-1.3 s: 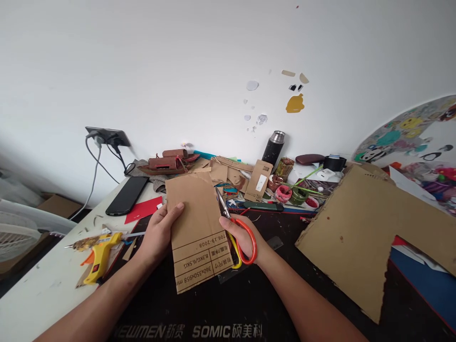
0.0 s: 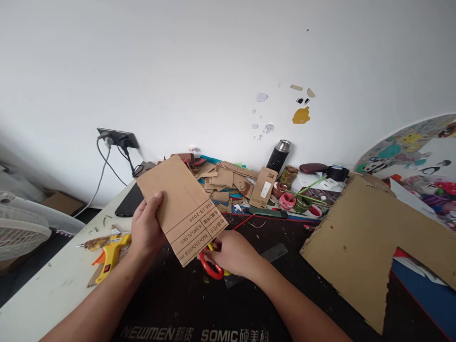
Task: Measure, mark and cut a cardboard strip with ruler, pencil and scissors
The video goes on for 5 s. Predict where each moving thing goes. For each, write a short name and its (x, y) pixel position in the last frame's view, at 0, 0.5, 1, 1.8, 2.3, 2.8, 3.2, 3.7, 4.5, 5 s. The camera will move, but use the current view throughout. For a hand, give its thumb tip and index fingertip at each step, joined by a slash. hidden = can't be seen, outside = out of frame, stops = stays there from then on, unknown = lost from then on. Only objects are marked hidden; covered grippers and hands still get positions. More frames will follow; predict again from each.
printed rectangular cardboard piece: (182, 209) (192, 212) (194, 203) (210, 204) (203, 195) (214, 240) (228, 257) (229, 256) (228, 263) (227, 244)
left hand: (166, 192)/(163, 194) (178, 195)/(174, 194) (184, 197)/(180, 200) (207, 215)/(205, 217) (203, 211)/(203, 216) unknown
right hand: (199, 255)/(203, 249) (211, 238)/(213, 244) (240, 209)/(237, 229) (255, 201)/(251, 214) (250, 202)/(247, 219) (260, 198)/(259, 216) (251, 202)/(251, 219) (257, 199)/(254, 220) (249, 203)/(247, 210) (257, 199)/(247, 210)

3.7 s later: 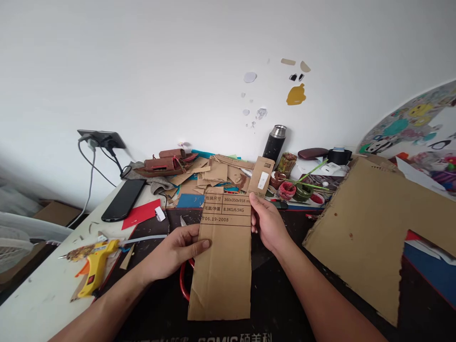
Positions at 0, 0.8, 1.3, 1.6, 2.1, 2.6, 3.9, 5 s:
printed rectangular cardboard piece: (223, 256) (230, 261) (223, 243) (218, 242) (218, 245) (179, 210) (225, 299) (228, 276)
red pencil: (240, 216) (240, 216) (240, 216) (240, 216) (240, 216) (240, 216) (243, 213) (265, 194)
left hand: (214, 242)/(223, 239) (217, 247)/(225, 243) (206, 229)/(214, 222) (205, 226)/(214, 220) (209, 228)/(213, 224) (162, 201)/(168, 200) (227, 263)/(214, 274) (215, 246)/(221, 229)
right hand: (250, 192)/(250, 215) (243, 197)/(242, 204) (250, 192)/(242, 204) (245, 196)/(240, 208) (239, 200)/(242, 216) (237, 206)/(235, 213) (240, 207)/(245, 208) (254, 192)/(250, 195)

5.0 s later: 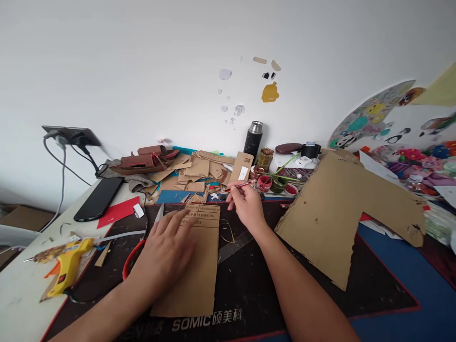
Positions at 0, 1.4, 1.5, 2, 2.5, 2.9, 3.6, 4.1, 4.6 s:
printed rectangular cardboard piece: (194, 258) (213, 274) stops
red pencil: (239, 185) (244, 184) (245, 184) (235, 189) (236, 187) (254, 179) (256, 178) (254, 179) (250, 180)
clear plastic ruler: (234, 247) (237, 274) (224, 260) (189, 216) (212, 219) (227, 208) (234, 210) (227, 204) (198, 194)
left hand: (193, 237)/(199, 222) (236, 253)/(236, 265) (225, 246)/(222, 258) (183, 223)/(178, 234) (201, 233)/(196, 243) (223, 233)/(217, 233) (223, 226)/(219, 224) (226, 217)/(221, 222) (187, 199)/(187, 198)
right hand: (230, 185)/(228, 188) (234, 182)/(229, 184) (234, 181)/(230, 184) (224, 189)/(221, 192) (226, 186)/(223, 189) (243, 175)/(240, 179) (246, 175)/(243, 176) (245, 174)/(241, 177) (242, 176)/(238, 179)

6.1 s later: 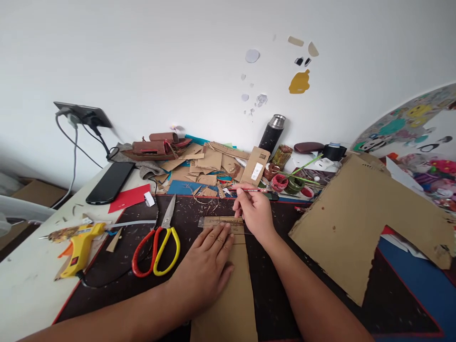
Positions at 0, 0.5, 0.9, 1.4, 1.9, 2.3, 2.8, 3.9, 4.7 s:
red pencil: (249, 190) (254, 206) (259, 202) (258, 202) (258, 199) (257, 197) (257, 196) (258, 196) (241, 210)
left hand: (233, 263)/(235, 236) (235, 265)/(232, 234) (236, 266)/(231, 233) stops
right hand: (236, 187)/(230, 192) (240, 204)/(235, 205) (245, 200)/(240, 200) (243, 200)/(238, 202) (242, 198)/(238, 199) (243, 196)/(238, 199) (242, 196)/(238, 198) (244, 193)/(240, 199) (227, 201)/(227, 217)

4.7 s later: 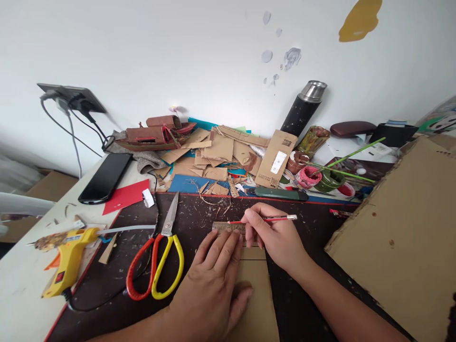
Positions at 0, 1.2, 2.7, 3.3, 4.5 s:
red pencil: (262, 219) (261, 219) (282, 213) (282, 213) (267, 223)
right hand: (244, 208)/(244, 225) (242, 207)/(242, 224) (268, 197)/(264, 217) (267, 197)/(264, 219) (246, 212)/(244, 229)

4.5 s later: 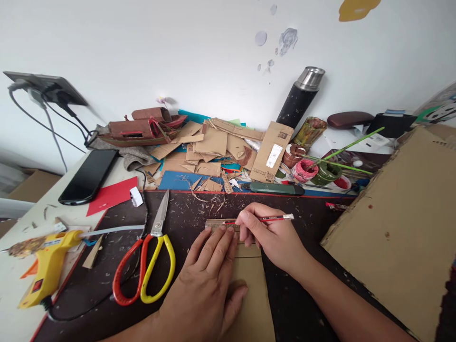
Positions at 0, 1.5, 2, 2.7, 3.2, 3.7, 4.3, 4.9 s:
red pencil: (262, 219) (273, 214) stops
right hand: (239, 209)/(238, 227) (253, 199)/(253, 221) (256, 198)/(255, 218) stops

